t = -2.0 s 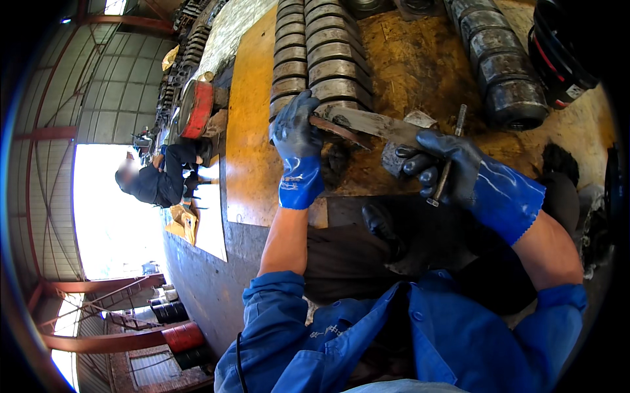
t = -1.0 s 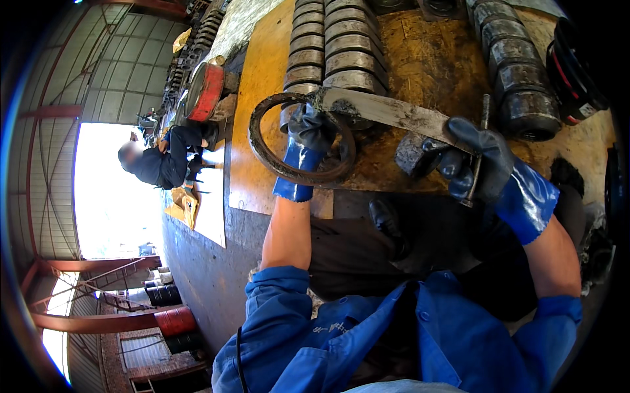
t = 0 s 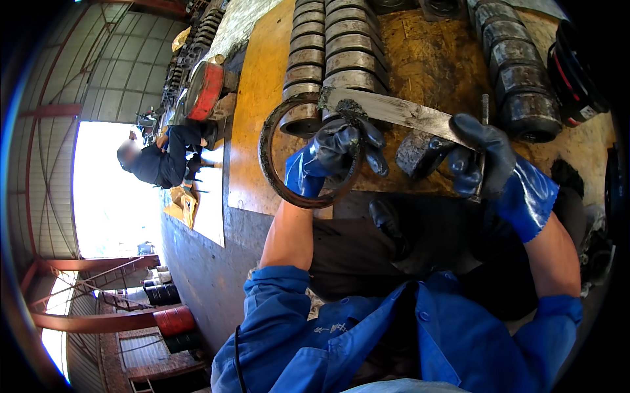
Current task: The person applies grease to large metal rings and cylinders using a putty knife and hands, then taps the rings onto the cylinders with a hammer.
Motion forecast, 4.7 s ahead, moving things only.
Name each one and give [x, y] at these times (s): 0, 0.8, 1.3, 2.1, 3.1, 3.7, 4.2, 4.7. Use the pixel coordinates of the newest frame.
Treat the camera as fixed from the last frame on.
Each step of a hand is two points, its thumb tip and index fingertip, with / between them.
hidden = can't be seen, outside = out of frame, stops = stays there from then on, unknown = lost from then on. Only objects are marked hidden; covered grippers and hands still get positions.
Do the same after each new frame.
rusty brown metal ring: [310, 150] [334, 143] [341, 126] [345, 116] [314, 85] [308, 66] [313, 68] [325, 66]
flat metal scraper with bolt T-handle: [406, 114] [410, 113] [420, 99] [405, 105] [485, 21] hidden [578, 261] [568, 279]
left hand: [348, 131]/[371, 134] [342, 133]/[374, 142] [357, 122]/[381, 128] [378, 137]/[391, 136] [342, 89]/[359, 88] [338, 76]/[350, 69] [335, 74]/[347, 67] [349, 75]/[362, 68]
right hand: [462, 115]/[439, 137] [473, 113]/[441, 128] [498, 106]/[457, 123] [467, 107]/[435, 126] [534, 58]/[501, 57] unknown

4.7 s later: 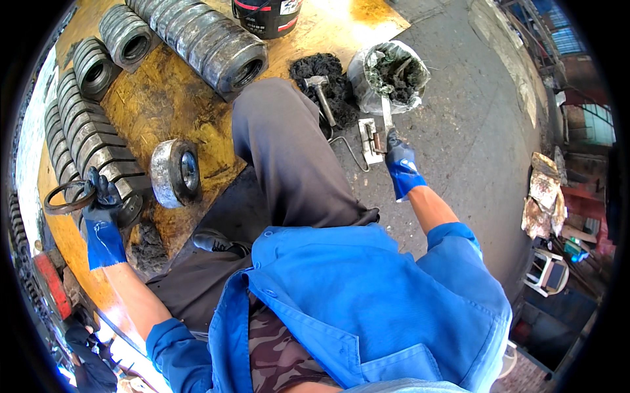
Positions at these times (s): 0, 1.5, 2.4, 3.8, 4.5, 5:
rusty brown metal ring: [70, 197] [71, 229] [108, 179] [122, 198] [109, 185] [47, 192]
flat metal scraper with bolt T-handle: [387, 115] [179, 14] [104, 166] [119, 186] [118, 170] [97, 134]
left hand: [85, 188]/[89, 173] [82, 205]/[93, 187] [122, 199]/[125, 183] [104, 186]/[113, 201] [100, 196]/[108, 203] [54, 217]/[60, 199]
right hand: [393, 142]/[392, 133] [231, 3]/[212, 27] [120, 135]/[122, 150] [125, 182]/[136, 185] [134, 174]/[137, 169] [125, 111]/[122, 127]

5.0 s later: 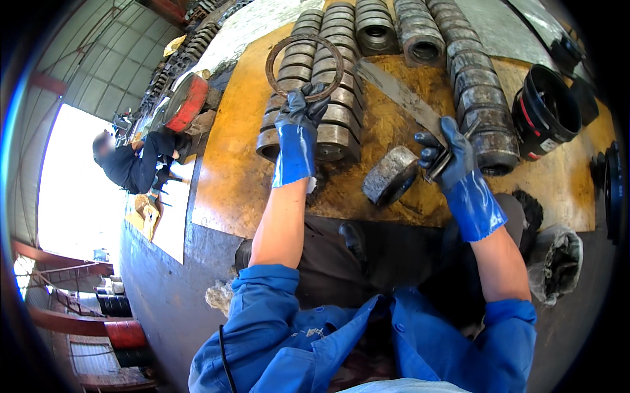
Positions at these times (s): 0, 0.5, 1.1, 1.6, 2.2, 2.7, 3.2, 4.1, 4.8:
rusty brown metal ring: [305, 68] [296, 56] [315, 54] [326, 65] [347, 89] [364, 105] [352, 96] [359, 110] [356, 117]
flat metal scraper with bolt T-handle: [408, 100] [385, 107] [398, 98] [408, 92] [415, 95] [408, 102] [421, 101] [409, 113] [416, 118]
left hand: [293, 89]/[308, 86] [298, 82]/[311, 72] [313, 87]/[322, 83] [313, 96]/[323, 94] [333, 115]/[340, 115] [339, 122]/[342, 122] [330, 112]/[336, 113] [341, 126]/[342, 127] [341, 131]/[336, 132]
right hand: [447, 119]/[428, 121] [425, 124]/[406, 126] [441, 120]/[419, 118] [453, 116]/[428, 116] [455, 115]/[434, 118] [452, 117]/[430, 123] [461, 118]/[444, 121] [446, 123]/[431, 128] [444, 124]/[432, 135]

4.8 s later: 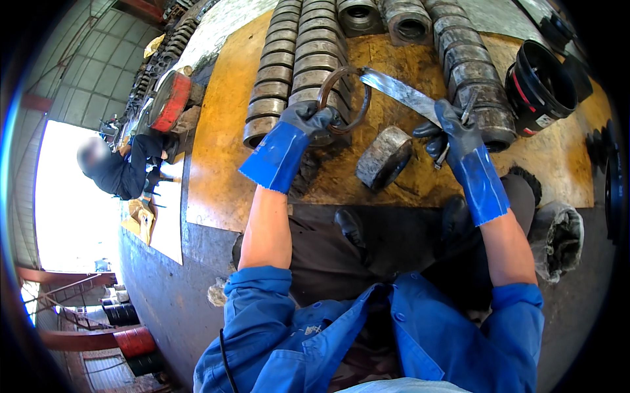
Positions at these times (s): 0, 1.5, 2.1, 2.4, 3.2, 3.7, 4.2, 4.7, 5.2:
rusty brown metal ring: [345, 99] [346, 99] [339, 84] [343, 82] [351, 98] [356, 100] [350, 92] [352, 100] [353, 100]
flat metal scraper with bolt T-handle: [408, 96] [398, 105] [390, 120] [409, 111] [414, 104] [393, 118] [424, 100] [416, 97] [408, 94]
left hand: [330, 115]/[324, 117] [327, 112]/[326, 114] [323, 100]/[320, 96] [329, 99]/[328, 98] [333, 110]/[336, 113] [338, 111]/[338, 117] [334, 107]/[331, 106] [337, 113]/[335, 113] [337, 114]/[334, 115]
right hand: [439, 102]/[427, 114] [429, 123]/[424, 122] [413, 131]/[407, 137] [432, 112]/[420, 120] [433, 104]/[428, 111] [416, 132]/[413, 122] [446, 102]/[438, 110] [445, 102]/[435, 107] [447, 102]/[434, 106]

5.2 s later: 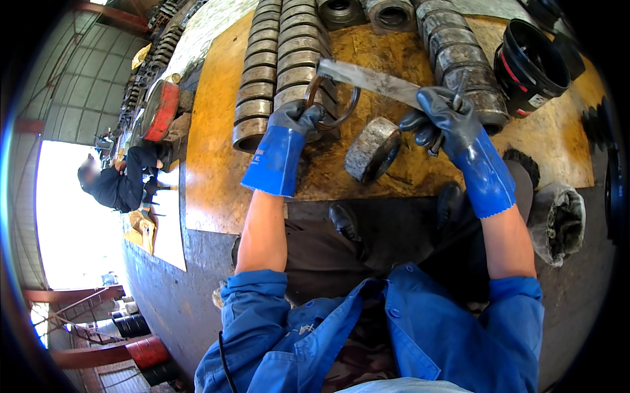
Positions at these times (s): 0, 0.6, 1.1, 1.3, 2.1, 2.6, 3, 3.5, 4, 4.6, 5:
rusty brown metal ring: [333, 95] [343, 80] [370, 101] [369, 96] [337, 115] [324, 126] [326, 129] [327, 131] [327, 135] [325, 126] [315, 118]
flat metal scraper with bolt T-handle: [385, 84] [392, 81] [381, 98] [380, 99] [371, 118] [358, 126] [359, 127] [361, 128] [359, 129] [378, 112] [383, 106]
left hand: [318, 110]/[315, 112] [303, 100]/[319, 100] [346, 130]/[348, 122] [328, 129]/[330, 124] [318, 112]/[324, 118] [309, 122]/[307, 131] [309, 126]/[308, 135] [317, 124]/[320, 134] [321, 131]/[324, 135] [317, 119]/[320, 125] [310, 113]/[313, 113]
right hand: [426, 89]/[415, 94] [433, 85]/[420, 93] [415, 102]/[403, 109] [411, 100]/[400, 108] [394, 125]/[394, 131] [408, 154]/[392, 132] [412, 153]/[388, 130] [410, 143]/[387, 130] [407, 139]/[386, 128] [417, 131]/[404, 111] [411, 125]/[403, 118]

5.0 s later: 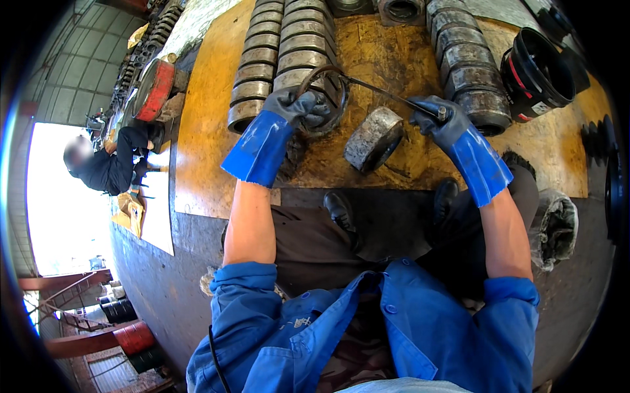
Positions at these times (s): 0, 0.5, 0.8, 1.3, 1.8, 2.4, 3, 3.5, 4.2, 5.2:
rusty brown metal ring: [321, 101] [314, 84] [311, 72] [306, 54] [304, 40] [296, 35] [297, 40] [320, 46] [302, 47] [294, 54]
flat metal scraper with bolt T-handle: [392, 95] [392, 93] [395, 90] [388, 88] [382, 87] [380, 87] [382, 83] [395, 73] [379, 85] [589, 105]
left hand: [316, 96]/[318, 96] [304, 84]/[305, 82] [301, 76]/[303, 73] [290, 72]/[293, 65] [292, 65]/[293, 58] [274, 59]/[280, 50] [277, 64]/[281, 54] [304, 68]/[301, 58] [284, 64]/[284, 55] [280, 77]/[276, 65]
right hand: [419, 117]/[411, 109] [414, 112]/[407, 110] [414, 106]/[408, 107] [412, 103]/[404, 109] [409, 100]/[394, 108] [418, 98]/[400, 110] [417, 93]/[398, 103] [428, 86]/[410, 90] [412, 101]/[399, 101] [596, 142]/[585, 129]

